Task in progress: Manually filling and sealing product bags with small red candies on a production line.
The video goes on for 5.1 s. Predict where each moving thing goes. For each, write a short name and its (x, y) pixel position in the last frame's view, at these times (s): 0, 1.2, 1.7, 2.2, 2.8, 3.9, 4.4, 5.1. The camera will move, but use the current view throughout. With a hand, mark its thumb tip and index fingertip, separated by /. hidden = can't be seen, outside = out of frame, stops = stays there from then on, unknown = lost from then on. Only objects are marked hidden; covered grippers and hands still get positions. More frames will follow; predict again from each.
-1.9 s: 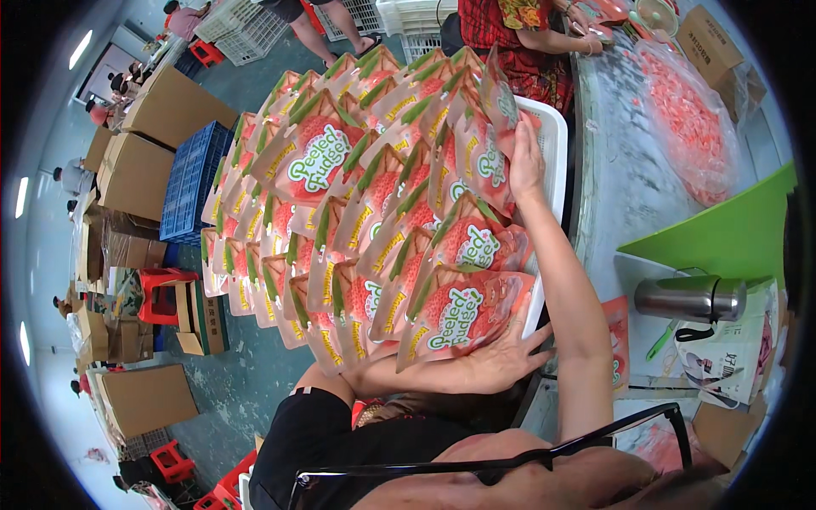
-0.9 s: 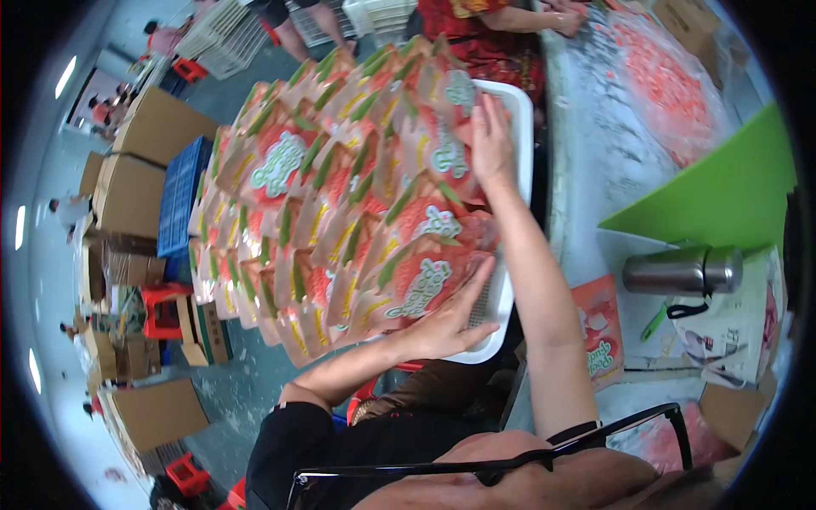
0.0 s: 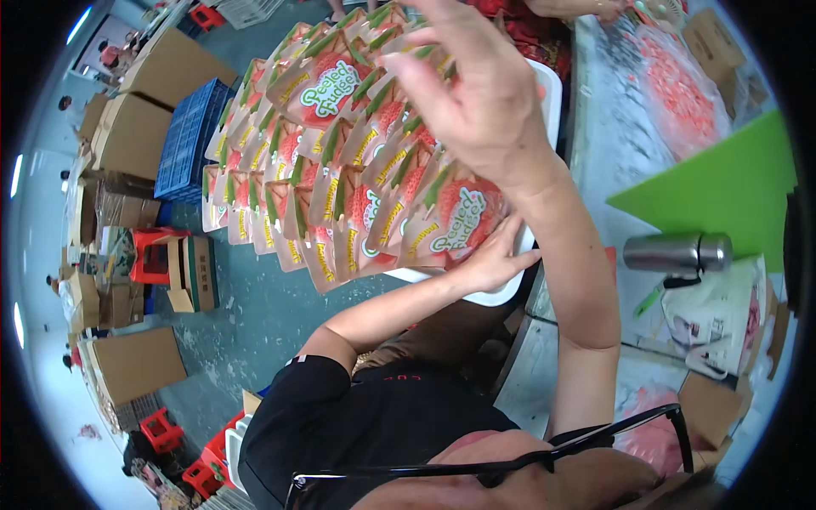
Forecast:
red Peeled Fudge pouch: (611, 265) (596, 314) (546, 418) (531, 410) (562, 391) (544, 404) (525, 483) (493, 480)
filled Peeled Fudge pouch: (459, 219) (464, 245) stops
left hand: (537, 259)/(528, 212) (588, 339)/(584, 330) (566, 416)/(561, 409) (549, 412)/(545, 405) (544, 409)/(550, 402) (549, 442)/(556, 434) (512, 473)/(557, 469) (489, 476)/(513, 478)
right hand: (422, 57)/outside (548, 413)/(564, 409) (549, 421)/(565, 424) (545, 428)/(548, 431) (549, 425)/(551, 423) (506, 431)/(528, 411) (499, 452)/(514, 433) (506, 476)/(504, 459)

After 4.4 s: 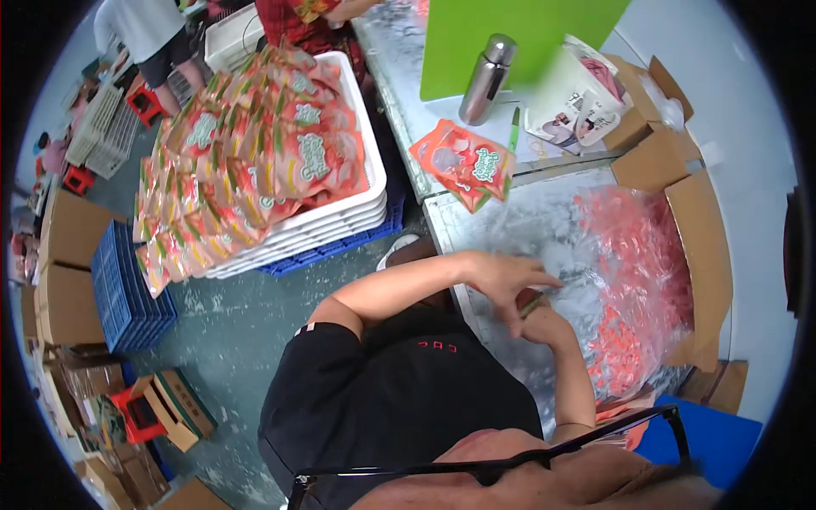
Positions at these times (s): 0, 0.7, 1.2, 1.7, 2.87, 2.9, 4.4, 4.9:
red Peeled Fudge pouch: (529, 303) (491, 311) (483, 274) (495, 282) (509, 279) (507, 280) (468, 267) (469, 266)
left hand: (518, 318)/(554, 286) (501, 338)/(530, 329) (487, 288)/(502, 251) (503, 301)/(515, 262) (519, 300)/(533, 265) (515, 300)/(531, 264) (473, 281)/(489, 243) (472, 280)/(489, 246)
right hand: (494, 318)/(494, 298) (514, 324)/(500, 315) (577, 260)/(598, 251) (597, 261)/(605, 266) (570, 246)/(579, 237) (563, 251)/(573, 239) (529, 280)/(536, 265) (535, 312)/(559, 293)

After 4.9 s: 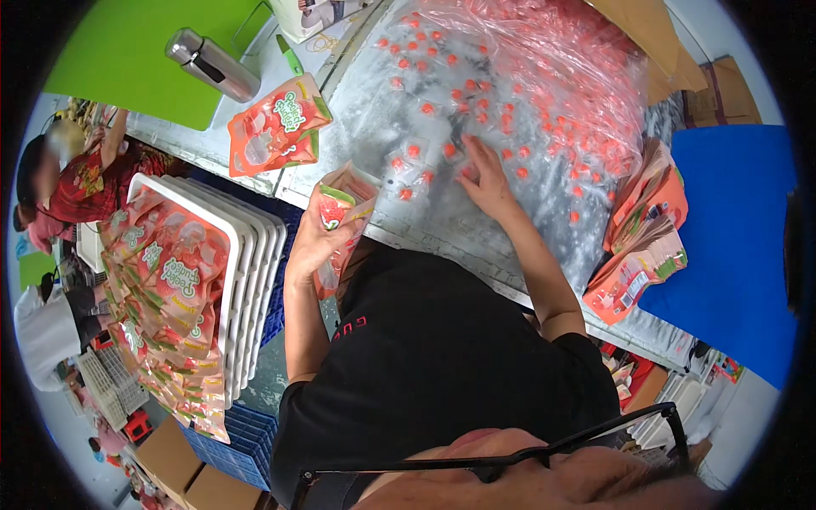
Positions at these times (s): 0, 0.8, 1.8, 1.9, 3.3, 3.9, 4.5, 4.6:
red Peeled Fudge pouch: (342, 217) (337, 216) (347, 201) (357, 191) (358, 170) (341, 193) (331, 203) (334, 185)
handful of small red candies: hidden hidden hidden hidden (402, 56) (406, 135) (382, 138) (383, 138)
left hand: (354, 226)/(343, 181) (349, 223)/(337, 178) (364, 213)/(340, 162) (373, 210)/(354, 157) (368, 194)/(337, 147) (356, 205)/(322, 161) (350, 205)/(318, 170) (355, 197)/(325, 158)
right hand: (462, 173)/(465, 138) (427, 197)/(441, 142) (404, 189)/(403, 176) (414, 157)/(414, 153) (372, 74)/(378, 50) (462, 112)/(452, 94) (375, 162)/(360, 129) (383, 146)/(369, 125)

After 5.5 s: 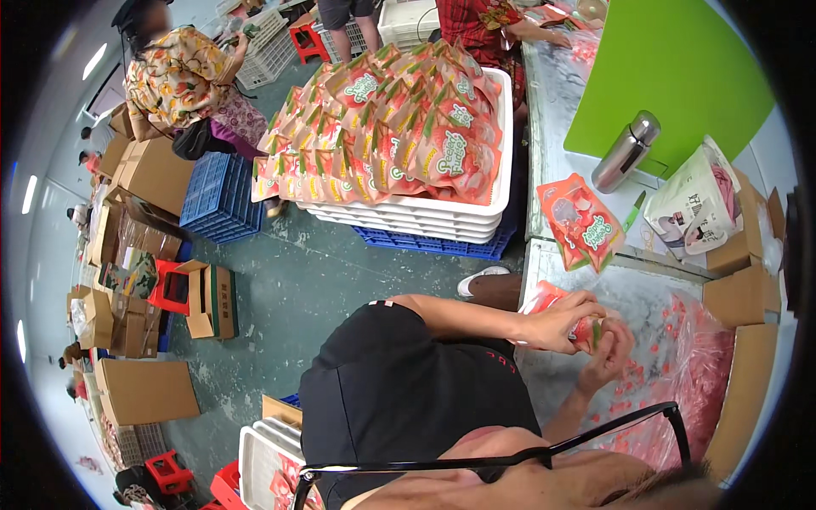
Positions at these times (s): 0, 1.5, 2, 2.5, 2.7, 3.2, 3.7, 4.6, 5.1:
red Peeled Fudge pouch: (574, 321) (566, 299) (564, 297) (564, 299) (563, 299) (565, 326) (578, 340) (581, 338) (552, 357)
handful of small red candies: hidden (574, 377) (574, 377) (578, 378) (576, 377) (562, 351) (608, 388) hidden hidden
left hand: (574, 351)/(608, 312) (558, 321)/(573, 281) (556, 319)/(571, 279) (555, 320)/(571, 281) (554, 319)/(570, 281) (556, 347)/(590, 308) (560, 351)/(598, 318) (568, 380)/(601, 329) (554, 370)/(572, 363)
right hand: (608, 334)/(612, 324) (610, 390)/(624, 384) (591, 373)/(604, 360) (593, 375)/(612, 369) (588, 369)/(605, 360) (542, 352)/(560, 339) (634, 379)/(631, 376) (589, 357)/(589, 348) (573, 378)/(579, 364)

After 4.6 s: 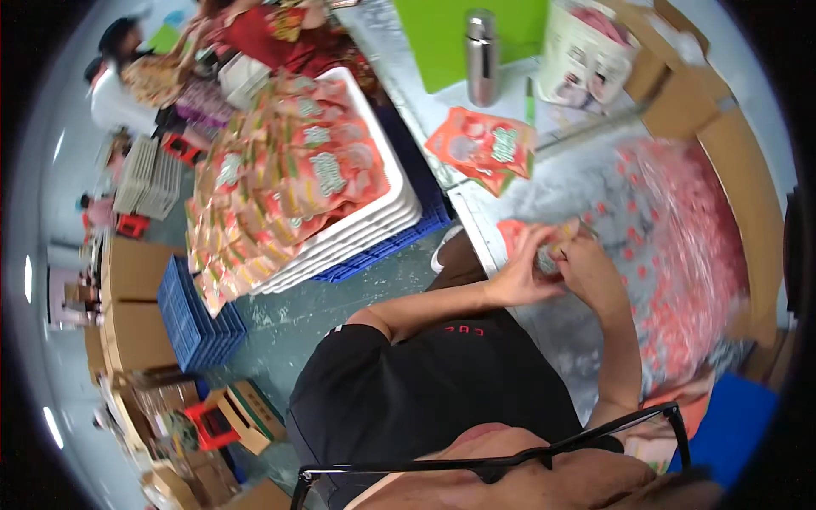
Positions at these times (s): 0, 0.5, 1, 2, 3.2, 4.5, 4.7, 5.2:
red Peeled Fudge pouch: (542, 249) (517, 288) (513, 290) (509, 287) (516, 280) (428, 170) (289, 112) (307, 103)
left hand: (558, 292)/(554, 228) (536, 294)/(551, 275) (539, 290)/(547, 277) (542, 258)/(549, 263) (533, 243)/(541, 252) (399, 148)/(433, 132) (299, 115)/(311, 104) (358, 96)/(340, 74)
right hand: (561, 260)/(556, 252) (556, 290)/(552, 275) (551, 285)/(545, 266) (559, 266)/(559, 249) (558, 264)/(557, 252) (508, 229)/(525, 195) (529, 241)/(541, 214) (547, 263)/(551, 247)

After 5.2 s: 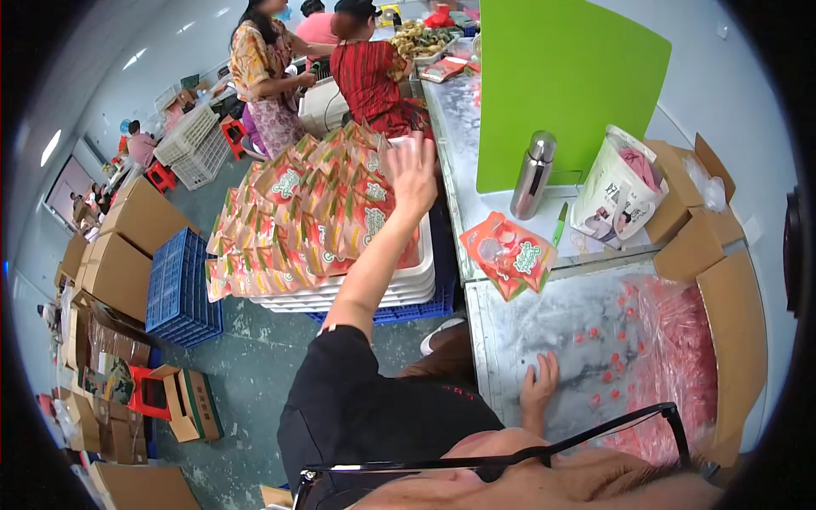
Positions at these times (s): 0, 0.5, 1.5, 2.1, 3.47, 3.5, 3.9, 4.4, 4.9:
red Peeled Fudge pouch: (509, 254) (509, 254) (531, 299) (508, 339) (500, 332) (504, 333) (511, 388) (505, 373) (489, 353)
left hand: (428, 170)/(422, 144) (432, 192)/(425, 175) (540, 331)/(530, 325) (523, 359)/(524, 362) (520, 389)/(514, 379) (521, 390)/(515, 380) (498, 409)/(554, 397) (504, 386)/(529, 370) (493, 370)/(513, 342)
right hand: (533, 371)/(540, 358) (531, 371)/(534, 363) (535, 344)/(547, 326) (519, 373)/(524, 367) (482, 398)/(491, 376) (477, 396)/(487, 373) (500, 410)/(503, 399) (595, 364)/(606, 359) (578, 330)/(596, 321)

